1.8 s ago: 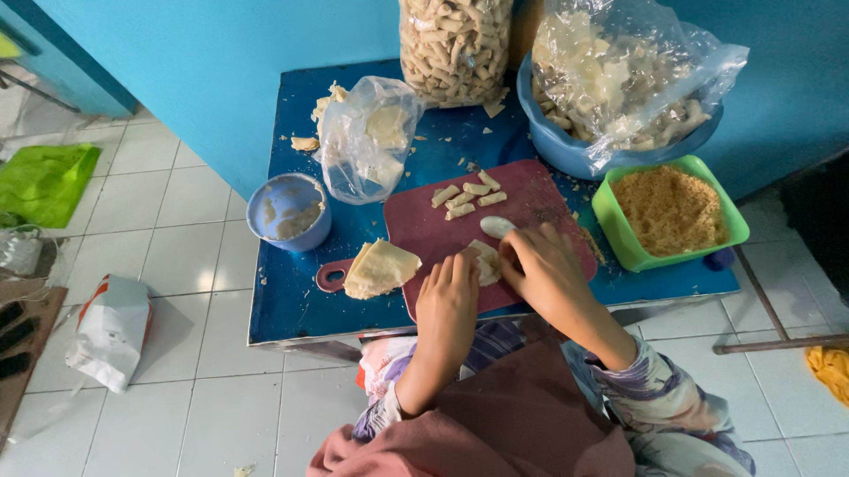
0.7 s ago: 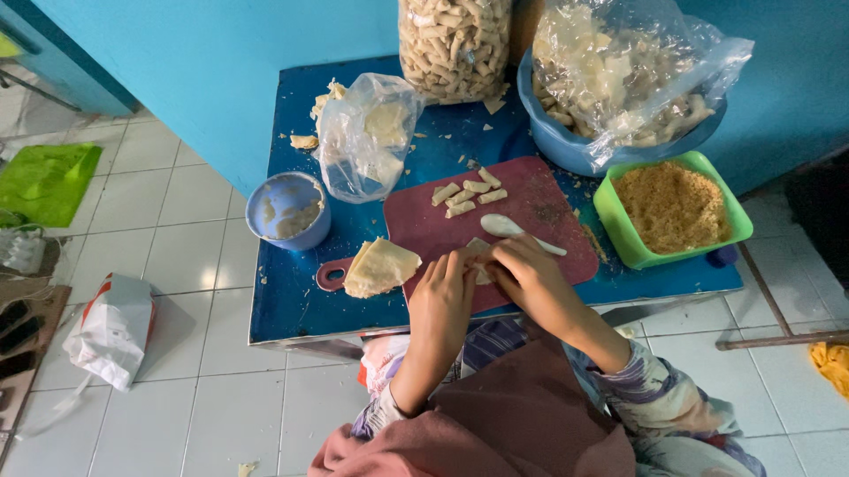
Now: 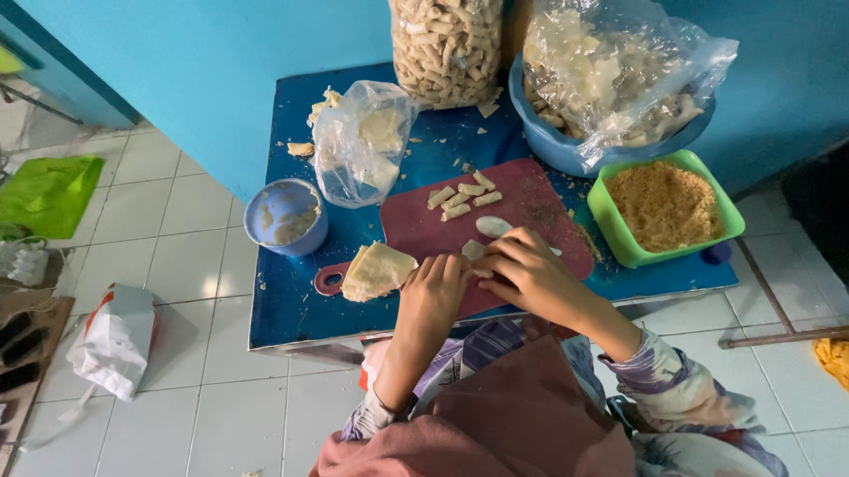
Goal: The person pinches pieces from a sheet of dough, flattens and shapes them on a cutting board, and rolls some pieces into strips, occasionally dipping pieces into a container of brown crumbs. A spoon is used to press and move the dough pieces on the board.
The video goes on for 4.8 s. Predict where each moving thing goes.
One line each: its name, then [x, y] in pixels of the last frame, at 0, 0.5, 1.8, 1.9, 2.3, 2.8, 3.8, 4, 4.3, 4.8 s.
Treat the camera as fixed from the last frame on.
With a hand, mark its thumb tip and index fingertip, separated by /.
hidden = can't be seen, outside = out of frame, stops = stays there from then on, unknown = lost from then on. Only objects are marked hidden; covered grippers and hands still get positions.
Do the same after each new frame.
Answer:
small dough wrapper: [474, 258] [473, 256] [475, 259] [471, 262] [467, 256] [462, 249] [496, 209] stops
left hand: [466, 277]/[463, 269] [467, 261]/[463, 259] [468, 271]/[468, 243] [470, 271]/[462, 245] [458, 275]/[462, 248] [387, 285]/[390, 259] [357, 295]/[346, 281] [366, 290]/[352, 279] [372, 284]/[352, 273] [380, 276]/[369, 267]
right hand: [487, 286]/[478, 268] [479, 261]/[481, 245] [490, 265]/[482, 251] [488, 264]/[480, 248] [493, 279]/[478, 249] [473, 254]/[465, 232] [395, 292]/[388, 277] [387, 291]/[387, 274] [391, 280]/[395, 270] [389, 280]/[394, 263]

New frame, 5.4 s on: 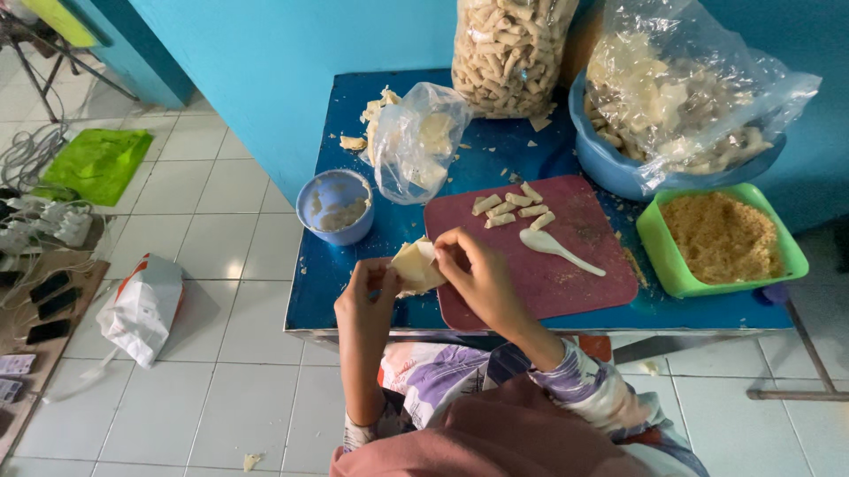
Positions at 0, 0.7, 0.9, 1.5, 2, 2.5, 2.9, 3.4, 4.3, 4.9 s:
white plastic spoon: [554, 248] [554, 248] [554, 248] [545, 250] [521, 256] [530, 255] [530, 261] [552, 251] [550, 240] [550, 240]
small dough wrapper: [426, 250] [539, 229] [508, 271] [522, 275] [519, 278] [513, 277] [512, 280] [521, 277] [514, 281] [514, 281]
left hand: [394, 270]/[389, 262] [384, 274]/[367, 263] [408, 279]/[393, 251] [505, 306]/[510, 291] [503, 311]/[512, 283] [498, 315]/[510, 284] [498, 313]/[507, 283] [497, 309]/[502, 287] [485, 307]/[491, 279] [488, 292]/[473, 283]
right hand: [438, 255]/[441, 252] [551, 236]/[553, 228] [512, 296]/[519, 281] [546, 264]/[548, 248] [546, 277]/[521, 255] [546, 277]/[529, 253] [542, 288]/[516, 260] [554, 253]/[547, 229] [682, 258]/[684, 250] [653, 231]/[659, 232]

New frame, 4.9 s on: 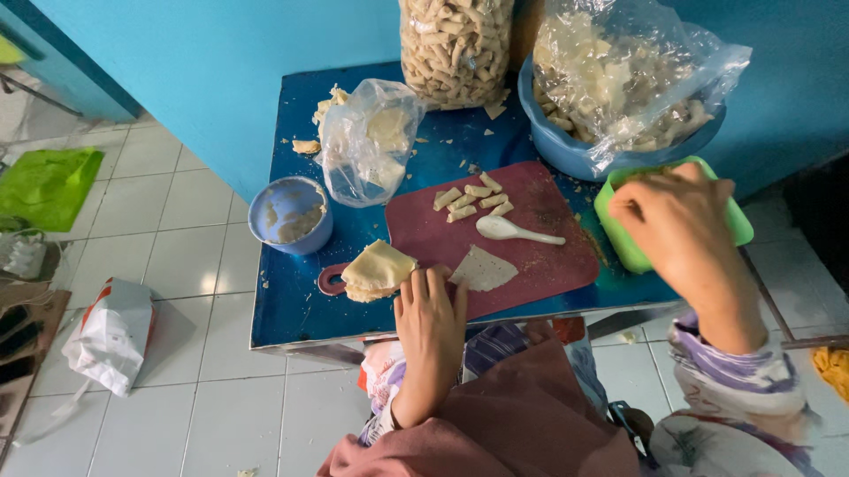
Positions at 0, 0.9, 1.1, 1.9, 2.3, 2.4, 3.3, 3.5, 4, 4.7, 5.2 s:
left hand: [462, 284]/[446, 276] [471, 281]/[456, 269] [472, 279]/[459, 268] [472, 281]/[464, 272] [475, 290]/[468, 278] [474, 292]/[471, 283] [466, 268]/[465, 258] [470, 279]/[463, 269] [465, 268]/[463, 258] [452, 279]/[456, 240] [403, 285]/[390, 262]
right hand: [615, 208]/[620, 208] [482, 278]/[482, 264] [500, 265]/[501, 254] [492, 269]/[490, 260] [493, 289]/[482, 275] [494, 292]/[483, 278] [486, 274]/[481, 260] [488, 283]/[482, 265] [490, 266]/[483, 251] [487, 268]/[473, 238] [481, 217]/[484, 210]

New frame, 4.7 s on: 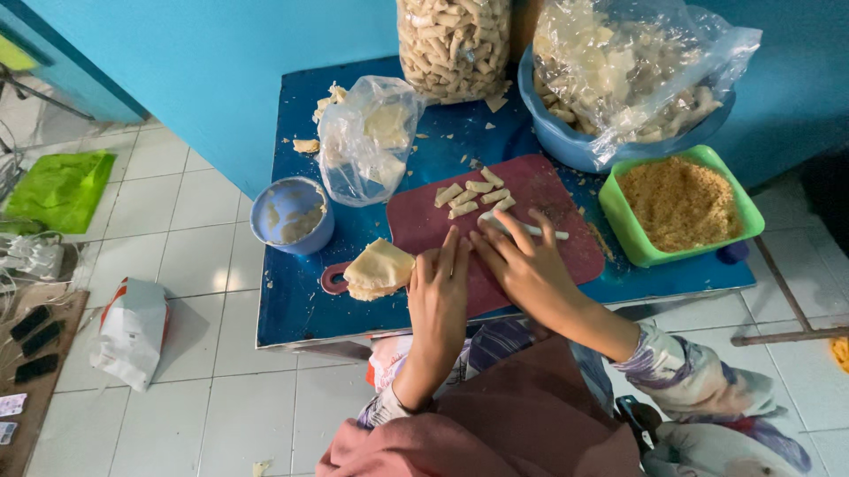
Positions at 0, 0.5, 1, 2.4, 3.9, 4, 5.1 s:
blue cup of paste: [292, 215] [292, 215] [292, 215] [292, 215] [409, 245] [410, 245] [311, 223]
left hand: [457, 274]/[460, 235] [408, 281]/[394, 259] [391, 268]/[390, 266] [349, 245]/[260, 218] [420, 270]/[392, 260] [421, 272]/[393, 263] [349, 238]/[255, 224]
right hand: [492, 263]/[478, 233] [485, 211]/[488, 205] [470, 254]/[455, 247] [522, 237]/[517, 222] [435, 284]/[406, 272] [436, 284]/[412, 277] [521, 245]/[481, 233]

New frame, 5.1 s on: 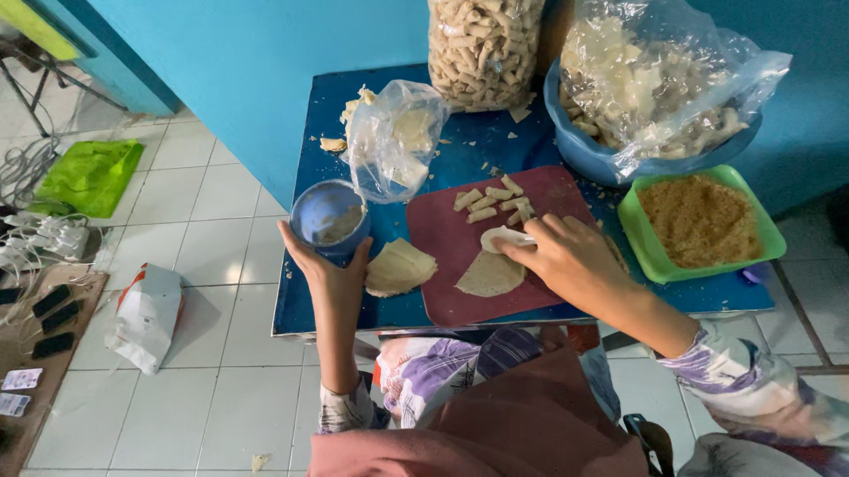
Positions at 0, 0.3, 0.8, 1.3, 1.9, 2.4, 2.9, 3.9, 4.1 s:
left hand: [365, 237]/[276, 218] [420, 269]/[408, 242] [476, 294]/[476, 285] [465, 291]/[453, 280] [468, 281]/[460, 273] [471, 286]/[458, 270] [485, 296]/[460, 268] [485, 288]/[482, 282] [485, 289]/[482, 280]
right hand: [535, 255]/[496, 240] [526, 264]/[493, 247] [560, 253]/[529, 228] [607, 254]/[605, 242] [665, 230]/[663, 218] [583, 236]/[586, 236] [493, 296]/[482, 282] [526, 284]/[514, 269] [505, 289]/[496, 271]

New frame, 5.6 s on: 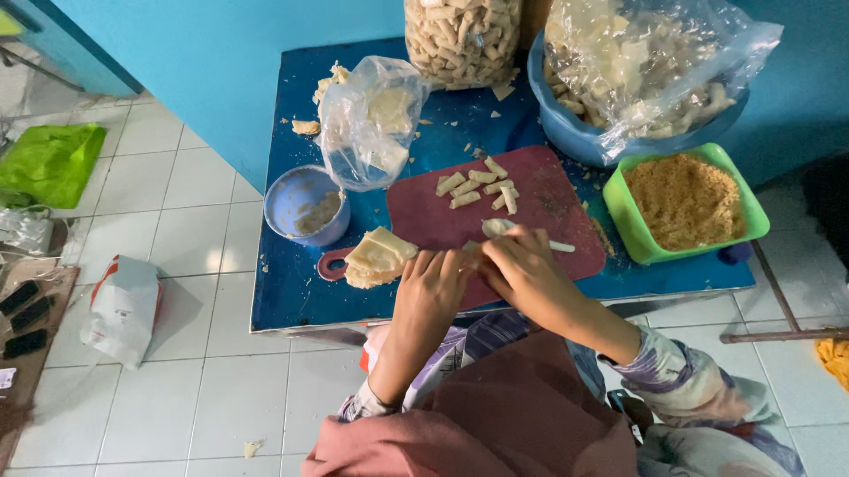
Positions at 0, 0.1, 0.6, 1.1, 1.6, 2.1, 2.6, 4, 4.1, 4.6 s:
stack of dough sheets: [378, 258] [378, 258] [378, 258] [394, 253] [394, 255] [387, 255] [394, 260] [383, 255] stops
small dough wrapper: [472, 253] [472, 252] [458, 207] [444, 161] [434, 143] stops
left hand: [469, 272]/[462, 262] [466, 272]/[463, 263] [453, 261]/[455, 221] [388, 257]/[377, 247] [381, 249]/[378, 243] [366, 255]/[362, 250] [387, 260]/[379, 250] [466, 264]/[465, 244] [467, 270]/[474, 245] [475, 291]/[496, 253]
right hand: [482, 274]/[480, 256] [485, 269]/[483, 251] [487, 265]/[473, 231] [468, 213]/[459, 192] [437, 264]/[406, 241] [431, 263]/[408, 246] [399, 254]/[379, 235] [488, 241]/[477, 223] [510, 228]/[498, 211] [527, 247]/[515, 229]

